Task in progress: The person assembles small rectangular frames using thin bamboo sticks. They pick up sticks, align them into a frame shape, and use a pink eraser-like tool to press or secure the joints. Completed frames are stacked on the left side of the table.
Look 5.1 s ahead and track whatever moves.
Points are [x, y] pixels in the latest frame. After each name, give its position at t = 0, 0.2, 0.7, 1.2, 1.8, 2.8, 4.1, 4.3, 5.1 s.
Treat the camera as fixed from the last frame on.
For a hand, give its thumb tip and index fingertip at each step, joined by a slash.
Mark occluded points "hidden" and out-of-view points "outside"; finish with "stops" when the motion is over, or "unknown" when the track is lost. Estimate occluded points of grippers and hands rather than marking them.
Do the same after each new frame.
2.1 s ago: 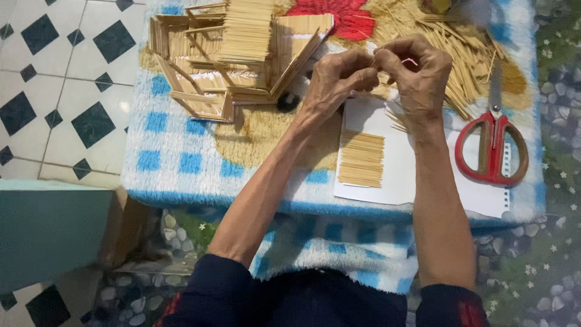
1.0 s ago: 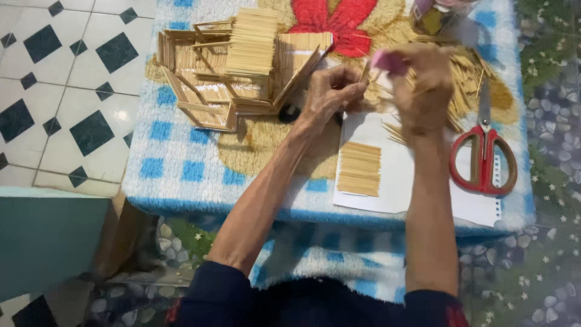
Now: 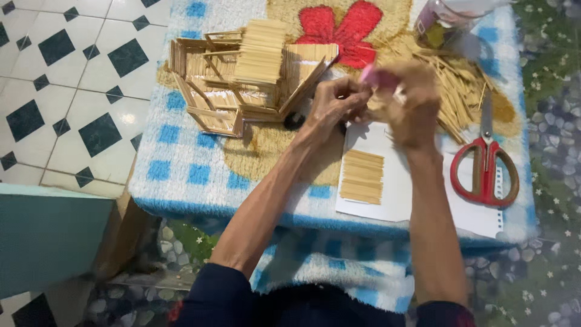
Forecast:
pink eraser-like block: [378, 77] [392, 66] [391, 70] [399, 76] [407, 82] stops
small bunch of pointed bamboo sticks: [396, 142] [396, 142] [396, 142] [402, 145] [408, 147] stops
left hand: [371, 94]/[365, 98] [373, 94]/[365, 96] [369, 91]/[362, 95] [376, 96]/[375, 94] [365, 87]/[371, 90] [356, 82]/[365, 84] [357, 83]/[367, 85] stops
right hand: [382, 75]/[382, 71] [396, 68]/[406, 55] [390, 66]/[395, 64] [365, 81]/[372, 75] [414, 138]/[418, 137] [439, 122]/[438, 118] [448, 125]/[451, 124] [444, 137]/[447, 138] [441, 130]/[438, 127]

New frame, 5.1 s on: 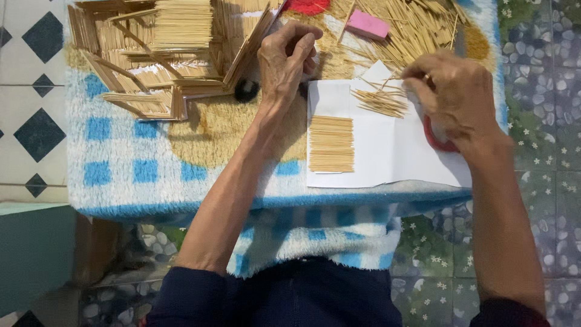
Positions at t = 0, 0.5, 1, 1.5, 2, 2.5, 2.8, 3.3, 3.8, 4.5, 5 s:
pink eraser-like block: [368, 25] [368, 25] [368, 25] [368, 25] [368, 25] [368, 25] [368, 25] [366, 25] [404, 3] [407, 6] [421, 10]
right hand: [409, 80]/[406, 77] [395, 65]/[395, 71] [392, 72]/[394, 71] [390, 70]/[392, 71] [398, 103]/[400, 103] [383, 116]/[388, 93] [378, 109]/[388, 102] [379, 40]/[385, 24] [418, 12]/[418, 7] [391, 35]/[391, 37] [387, 46]/[385, 43]

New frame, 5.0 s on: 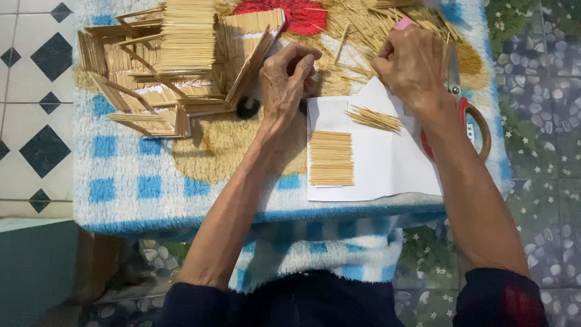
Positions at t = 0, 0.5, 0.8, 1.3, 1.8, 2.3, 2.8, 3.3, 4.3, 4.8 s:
few thin bamboo sticks: hidden [371, 37] [331, 41] [329, 49] [320, 52] [323, 49] [320, 54] [326, 51] [329, 49] [332, 48]
left hand: [310, 56]/[319, 58] [312, 56]/[320, 56] [324, 59]/[324, 54] [321, 59]/[324, 54] [327, 57]/[325, 57] [324, 58]/[323, 62] [321, 61]/[318, 67] [324, 58]/[324, 65] [330, 59]/[326, 65] [331, 59]/[326, 66]
right hand: [384, 62]/[382, 60] [364, 31]/[370, 37] [334, 20]/[343, 20] [330, 28]/[338, 35] [314, 42]/[326, 45] [319, 40]/[327, 41] [318, 42]/[325, 42] [323, 36]/[328, 38] [329, 37]/[333, 34] [335, 25]/[337, 29]

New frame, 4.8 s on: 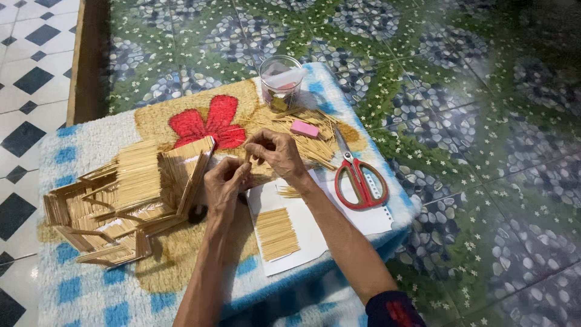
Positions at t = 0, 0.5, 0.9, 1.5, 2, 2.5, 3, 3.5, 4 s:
few thin bamboo sticks: [247, 157] [250, 161] [244, 157] [236, 157] [233, 156] [233, 156] [232, 155] [232, 158] [234, 166]
left hand: [249, 163]/[249, 168] [243, 163]/[240, 164] [238, 161]/[237, 162] [230, 157]/[228, 158] [225, 157]/[225, 157] [222, 155]/[220, 157] [229, 157]/[226, 157] stops
right hand: [242, 145]/[246, 146] [253, 157]/[257, 156] [253, 155]/[258, 155] [246, 159]/[250, 157] [241, 160]/[245, 159] [242, 159]/[246, 157] [238, 160]/[244, 159] [236, 163]/[241, 161] [239, 171]/[243, 171]

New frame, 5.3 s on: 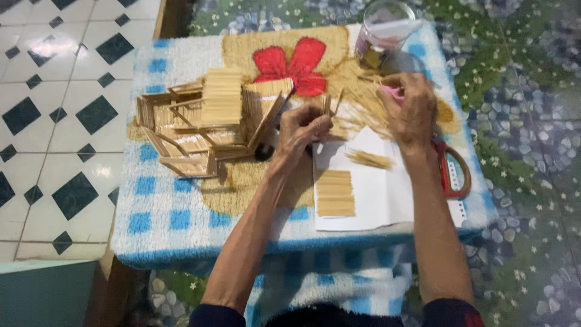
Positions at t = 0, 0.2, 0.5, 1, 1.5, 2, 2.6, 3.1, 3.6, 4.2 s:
pink eraser-like block: [391, 93] [390, 92] [392, 94] [384, 93] [351, 88] [345, 98] [347, 95] [333, 97] [318, 102] [346, 105]
few thin bamboo sticks: [327, 105] [323, 104] [323, 107] [321, 109] [324, 108] [321, 106] [319, 107] [317, 104] [313, 111] [324, 110]
left hand: [334, 118]/[331, 122] [330, 117]/[326, 116] [330, 120]/[323, 118] [328, 120]/[326, 119] [329, 121]/[327, 118] [325, 118]/[324, 117] [323, 115]/[321, 115] [322, 112]/[324, 116] [316, 115]/[318, 114] [323, 119]/[325, 121]
right hand: [379, 89]/[386, 81] [383, 94]/[395, 86] [385, 95]/[396, 89] [378, 94]/[389, 83] [350, 93]/[352, 81] [346, 106]/[350, 92] [342, 104]/[349, 86] [332, 104]/[336, 87] [319, 102]/[313, 101] [345, 99]/[339, 83]

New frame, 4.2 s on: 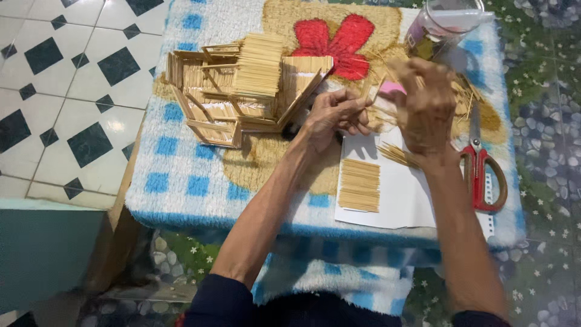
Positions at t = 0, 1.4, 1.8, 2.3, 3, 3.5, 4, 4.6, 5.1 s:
pink eraser-like block: [392, 88] [392, 88] [392, 88] [392, 88] [379, 68] [371, 77] [371, 82] [394, 75] [370, 93]
few thin bamboo sticks: [369, 93] [363, 83] [367, 90] [360, 81] [361, 87] [361, 93] [361, 94] [360, 88] [353, 97]
right hand: [393, 84]/[392, 64] [371, 84]/[375, 85] [369, 84]/[370, 88] [408, 69]/[407, 63] [395, 65]/[378, 61] [395, 75]/[372, 74] [380, 93]/[375, 71] [398, 84]/[402, 62] [381, 87]/[381, 77]

